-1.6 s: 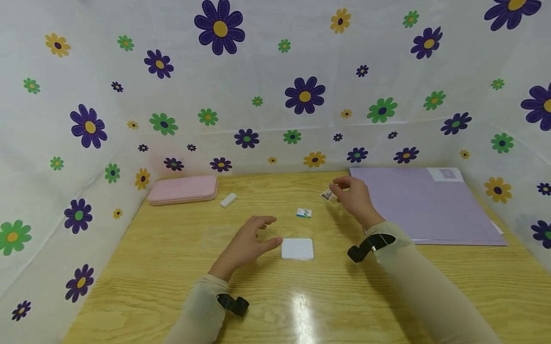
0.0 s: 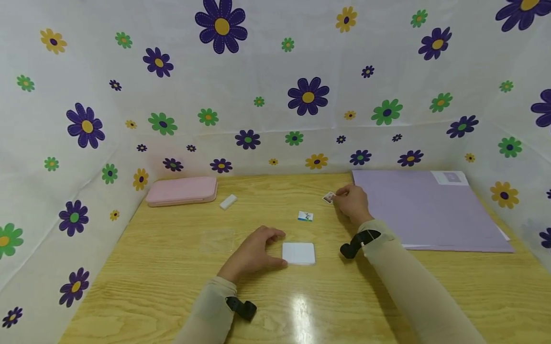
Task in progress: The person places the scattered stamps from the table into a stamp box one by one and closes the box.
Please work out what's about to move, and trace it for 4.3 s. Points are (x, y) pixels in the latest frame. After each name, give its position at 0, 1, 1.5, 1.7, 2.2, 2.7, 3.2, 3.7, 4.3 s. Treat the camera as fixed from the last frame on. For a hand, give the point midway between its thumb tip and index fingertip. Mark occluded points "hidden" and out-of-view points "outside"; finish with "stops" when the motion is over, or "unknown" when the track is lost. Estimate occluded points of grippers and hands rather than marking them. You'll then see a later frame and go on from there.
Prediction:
brown picture stamp: (330, 198) (330, 199) (324, 199) (320, 200) (315, 204) (304, 216) (292, 237) (289, 247) (288, 251)
right hand: (335, 195) (335, 196) (331, 196) (327, 197) (320, 200) (310, 211) (298, 230) (293, 239) (292, 242)

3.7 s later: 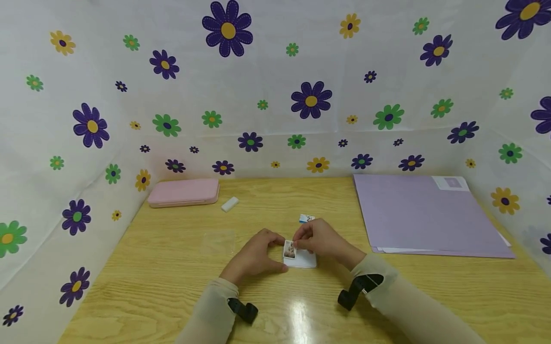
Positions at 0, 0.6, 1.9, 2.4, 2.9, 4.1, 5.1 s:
right hand: (294, 242) (293, 245) (293, 245) (298, 235) (305, 221) (313, 214) (313, 216)

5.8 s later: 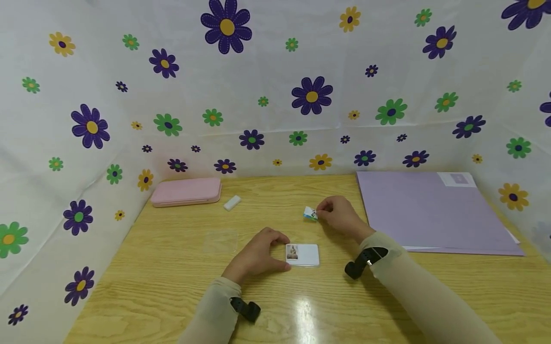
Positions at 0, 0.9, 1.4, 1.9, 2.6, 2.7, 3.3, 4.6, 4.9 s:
white and teal stamp: (311, 214) (310, 217) (308, 227) (307, 242) (307, 250) stops
right hand: (317, 212) (316, 214) (314, 223) (313, 238) (312, 244) (312, 245) (312, 246) (316, 238) (314, 234)

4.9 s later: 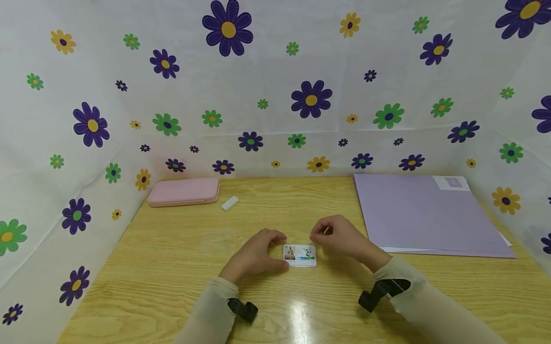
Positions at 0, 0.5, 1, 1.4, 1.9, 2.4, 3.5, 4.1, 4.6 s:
clear plastic box lid: (218, 241) (218, 241) (218, 241) (218, 241) (218, 241) (218, 241) (218, 247) (227, 241) (241, 238)
left hand: (289, 249) (283, 241) (259, 233) (236, 233) (216, 233) (214, 238) (214, 244) (221, 238) (233, 235)
right hand: (312, 236) (298, 230) (274, 225) (256, 229) (236, 231) (234, 236) (231, 244) (240, 236) (253, 234)

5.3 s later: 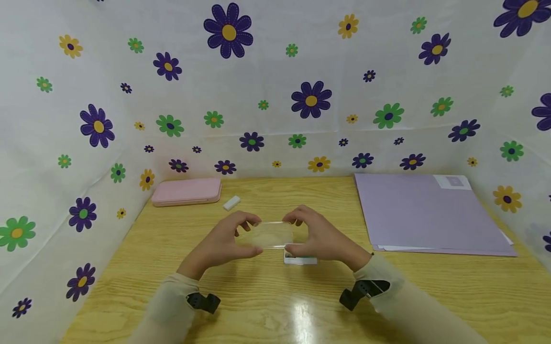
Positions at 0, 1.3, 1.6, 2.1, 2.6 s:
clear plastic box lid: (272, 235) (300, 251) stops
left hand: (263, 234) (290, 249) stops
right hand: (284, 233) (310, 250) stops

